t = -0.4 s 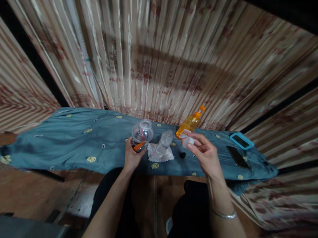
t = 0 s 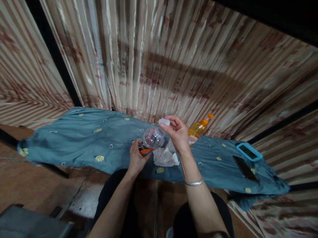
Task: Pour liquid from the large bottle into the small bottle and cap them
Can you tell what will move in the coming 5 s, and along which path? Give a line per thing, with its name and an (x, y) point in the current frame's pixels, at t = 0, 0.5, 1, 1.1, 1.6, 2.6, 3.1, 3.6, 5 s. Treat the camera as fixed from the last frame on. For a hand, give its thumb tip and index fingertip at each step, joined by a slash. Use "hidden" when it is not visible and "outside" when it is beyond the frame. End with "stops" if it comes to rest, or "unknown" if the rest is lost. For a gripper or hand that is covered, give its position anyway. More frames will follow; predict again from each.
large clear bottle with orange handle: (152, 139) (152, 139) (151, 140) (151, 140) (152, 138) (144, 132) (140, 129) hidden (137, 133)
white bottle cap: (164, 123) (160, 128) (159, 129) (159, 127) (159, 125) (149, 119) (144, 116) hidden (140, 117)
black bottle cap: (187, 161) (187, 161) (187, 161) (187, 161) (187, 161) (187, 161) (187, 161) (187, 161) (177, 135)
left hand: (149, 152)/(140, 139) (147, 153)/(141, 139) (146, 152)/(141, 138) (145, 152)/(141, 138) (145, 150)/(140, 137) (144, 146)/(136, 133) (142, 142)/(132, 131) unknown
right hand: (162, 119)/(162, 118) (158, 130)/(159, 122) (157, 132)/(162, 129) (156, 130)/(163, 129) (156, 129)/(162, 128) (148, 123)/(153, 119) (142, 118)/(148, 115) (186, 155)/(189, 151) (172, 140)/(175, 135)

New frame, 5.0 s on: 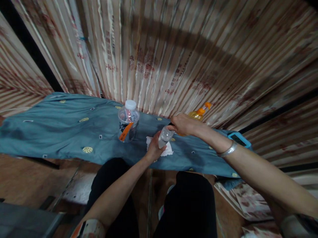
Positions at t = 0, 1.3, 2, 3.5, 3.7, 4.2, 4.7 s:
white paper tissue: (163, 148) (163, 148) (163, 148) (163, 148) (162, 148) (174, 145) (171, 129)
right hand: (167, 130)/(170, 125) (169, 131)/(170, 125) (168, 132)/(170, 128) (170, 139)/(173, 135) (163, 143)/(166, 139) (171, 138)/(173, 136) (165, 129)/(168, 126)

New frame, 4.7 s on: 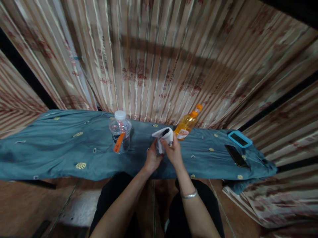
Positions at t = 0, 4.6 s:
small clear bottle with pink label: (161, 143) (148, 141)
black bottle cap: (166, 132) (147, 129)
left hand: (163, 153)/(159, 139) (156, 149)/(144, 136)

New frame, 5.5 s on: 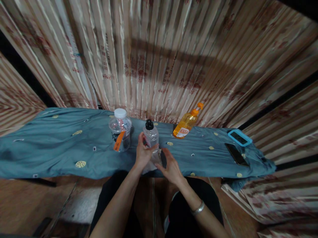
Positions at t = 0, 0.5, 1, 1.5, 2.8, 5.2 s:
large clear bottle with orange handle: (120, 132) (120, 132) (120, 132) (120, 132) (149, 142) (150, 138)
small clear bottle with pink label: (152, 138) (175, 142) (185, 139) stops
white bottle cap: (120, 113) (120, 113) (120, 113) (120, 113) (155, 129) (154, 126)
black bottle cap: (150, 124) (179, 133) (194, 128) stops
white paper tissue: (152, 164) (152, 164) (152, 164) (152, 164) (169, 133) (155, 137)
left hand: (158, 144)/(146, 132) (178, 151)/(169, 138) (184, 155)/(181, 142) (183, 155)/(180, 141) (153, 152)/(144, 137) unknown
right hand: (153, 162)/(156, 151) (171, 147)/(173, 144) (183, 140)/(184, 139) (187, 141)/(189, 140) (173, 135)/(162, 130) (147, 137)/(157, 126)

